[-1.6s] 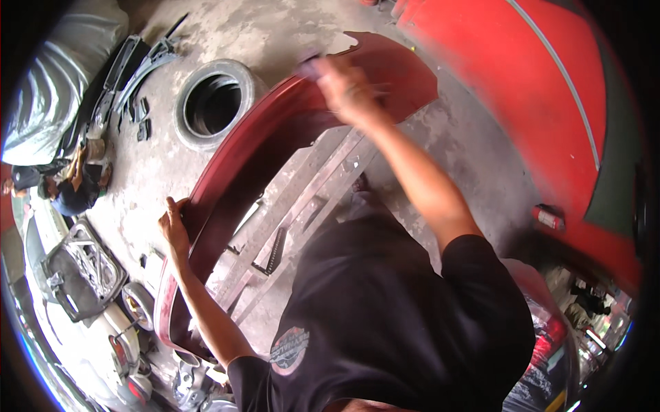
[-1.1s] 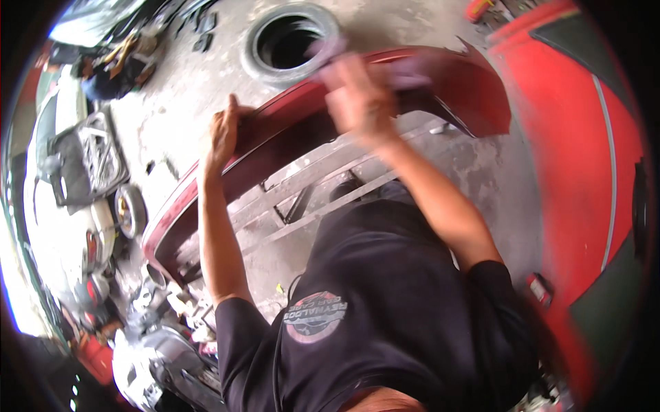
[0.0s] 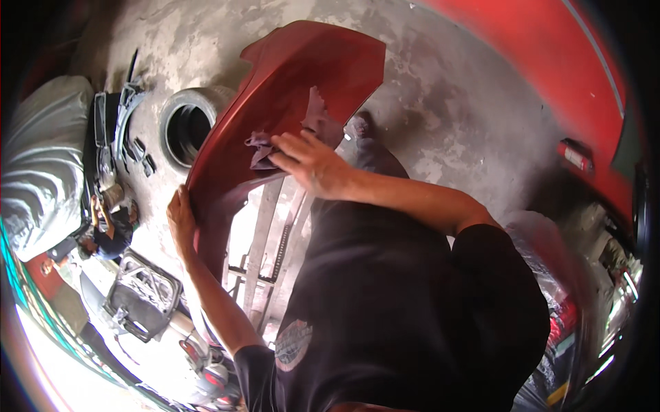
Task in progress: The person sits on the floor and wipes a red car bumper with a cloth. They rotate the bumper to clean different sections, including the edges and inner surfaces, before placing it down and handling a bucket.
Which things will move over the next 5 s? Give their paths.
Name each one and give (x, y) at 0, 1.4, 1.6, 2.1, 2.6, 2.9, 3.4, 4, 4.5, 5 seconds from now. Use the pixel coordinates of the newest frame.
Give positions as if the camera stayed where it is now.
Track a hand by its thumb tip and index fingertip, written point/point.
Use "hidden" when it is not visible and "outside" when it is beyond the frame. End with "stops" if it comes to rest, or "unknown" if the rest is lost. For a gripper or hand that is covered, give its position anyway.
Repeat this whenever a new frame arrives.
purple cloth: (299, 129) (286, 72) (265, 41) (241, 56) (332, 26) (296, 32) (364, 46) (370, 46) (326, 60) (370, 75)
red car bumper: (242, 149) (259, 157) (269, 155) (266, 160) (278, 151) (278, 158) (280, 160) (281, 153) (274, 155) (274, 147)
left hand: (180, 186)/(186, 191) (179, 203)/(196, 219) (182, 205)/(196, 222) (181, 209)/(195, 221) (181, 213)/(197, 227) (179, 216)/(194, 230) (179, 225)/(194, 243) (176, 219)/(192, 238) (175, 217)/(190, 236) (175, 206)/(191, 220)
right hand: (297, 166)/(278, 150) (265, 105)/(244, 92) (273, 59)/(261, 51) (254, 75)/(246, 66) (326, 35)/(327, 29) (310, 32)/(300, 28) (384, 50)/(369, 47) (384, 49)/(368, 45) (337, 82)/(320, 66) (376, 107)/(369, 84)

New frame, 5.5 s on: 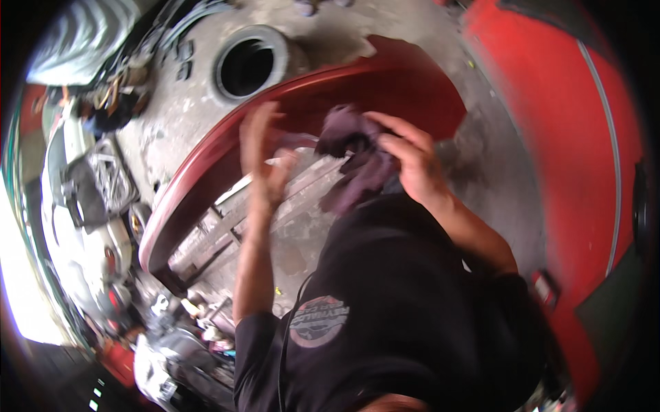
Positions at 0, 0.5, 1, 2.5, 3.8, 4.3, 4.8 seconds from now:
purple cloth: (353, 154) (275, 116) (184, 157) (156, 243) (298, 142) (366, 167) (340, 155)
red car bumper: (242, 129) (226, 151) (240, 140) (204, 165) (266, 114) (267, 110) (246, 120)
left hand: (301, 147)/(274, 106) (324, 115)/(312, 88) (190, 158)/(185, 152) (163, 239)/(155, 242) (320, 139)/(320, 136) (372, 169)/(375, 164) (353, 166)/(355, 157)
right hand: (379, 141)/(360, 121) (382, 154)/(383, 136) (386, 157)/(386, 138) (386, 146)/(366, 125) (404, 144)/(384, 136) (403, 139)/(387, 135) (403, 133)/(386, 128)

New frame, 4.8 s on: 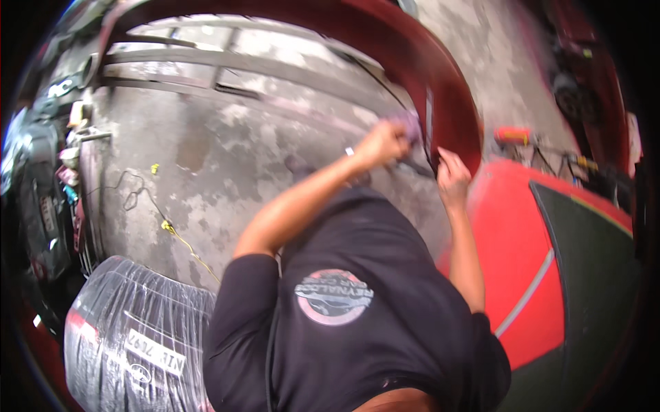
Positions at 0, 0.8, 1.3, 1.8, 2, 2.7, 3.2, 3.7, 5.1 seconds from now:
purple cloth: (406, 127) outside outside (111, 49) (101, 75) (111, 8) (104, 65) (80, 110) (113, 65)
red car bumper: (345, 23) (125, 43) stops
left hand: (407, 143)/(412, 140) (198, 161)/(199, 154) (168, 198)/(171, 195) (164, 224)/(168, 223) (163, 220)/(168, 218) (135, 213)/(140, 213) (107, 184)/(112, 184) (95, 164)/(100, 165) (95, 161)/(99, 162)
right hand: (446, 167)/(442, 151) (376, 10)/outside outside (116, 48)/(109, 44) (103, 86)/(101, 85) (111, 12)/(111, 6) (108, 66)/(104, 61) (83, 106)/(81, 108) (112, 70)/(114, 67)

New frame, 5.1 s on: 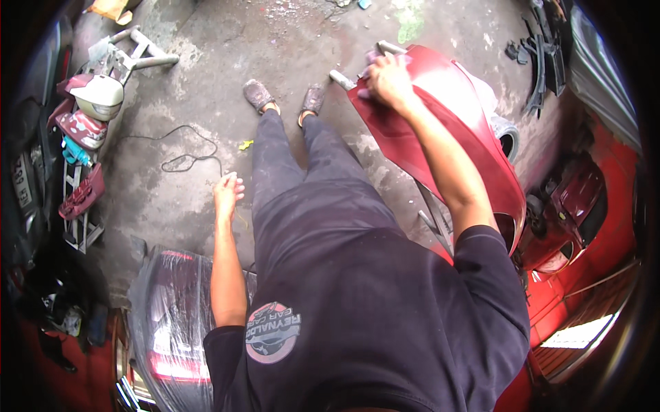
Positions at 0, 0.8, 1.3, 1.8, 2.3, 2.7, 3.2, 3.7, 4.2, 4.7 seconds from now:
purple cloth: (375, 66) (458, 76) (509, 182) (437, 167) (503, 205) (510, 159) (307, 166) (295, 123) (295, 109) (304, 50)
left hand: (233, 175)/(235, 173) (227, 157)/(229, 156) (231, 136)/(232, 135) (231, 115)/(230, 114) (238, 120)/(237, 119) (238, 133)/(237, 132) (235, 170)/(238, 170) (223, 170)/(227, 168) (195, 147)/(199, 145) (195, 145)/(196, 130)
right hand: (371, 76)/(374, 70) (464, 91)/(470, 83) (505, 193)/(520, 187) (424, 197)/(437, 183) (499, 229)/(508, 218) (496, 169)/(502, 160) (322, 163)/(310, 156) (300, 109)/(289, 110) (289, 102)/(288, 100) (304, 40)/(300, 42)

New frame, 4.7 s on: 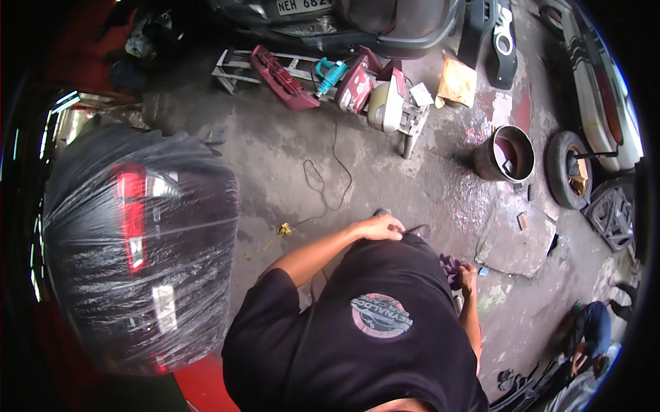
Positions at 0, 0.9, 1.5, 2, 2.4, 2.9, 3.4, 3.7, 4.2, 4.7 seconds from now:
purple cloth: (452, 270) (453, 252) (442, 255) (438, 252) (440, 268) (439, 263) (453, 274) (461, 261) (481, 227) (490, 229)
left hand: (399, 239)/(403, 232) outside/(530, 355) (263, 358)/outside outside (388, 325)/(466, 337) (413, 222)/(418, 209) (367, 209)/(365, 208) (374, 200)/(373, 204) (409, 149)/(407, 153) (429, 143)/(427, 146)
right hand: (459, 268)/(455, 265) (456, 251)/(455, 247) (445, 257)/(444, 254) (441, 258)/(442, 255) (440, 269)/(440, 265) (442, 267)/(440, 264) (453, 273)/(454, 267) (460, 264)/(461, 257) (480, 239)/(479, 230) (491, 228)/(489, 226)

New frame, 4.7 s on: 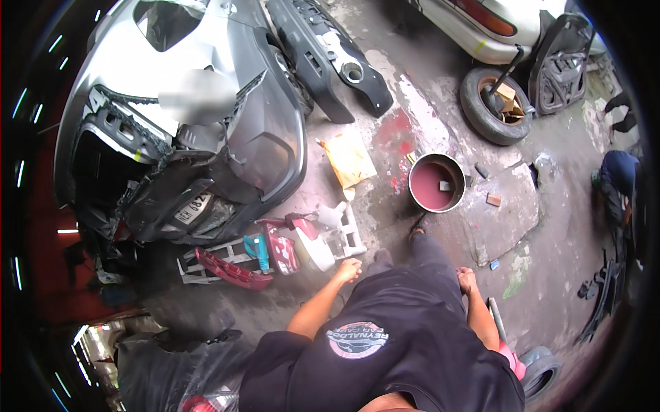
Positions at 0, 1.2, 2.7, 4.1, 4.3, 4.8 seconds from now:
purple cloth: (459, 274) (470, 237) (468, 232) hidden hidden hidden
left hand: (360, 264)/(362, 264) (390, 197)/(389, 196) (443, 172)/(450, 172) (514, 139)/(511, 169) outside/(482, 72) (487, 66)/(533, 109)
right hand: (459, 275)/(457, 269) (474, 237)/(467, 229) (475, 235)/(469, 227) (473, 233)/(467, 226) (471, 235)/(466, 229) (470, 243)/(464, 233)

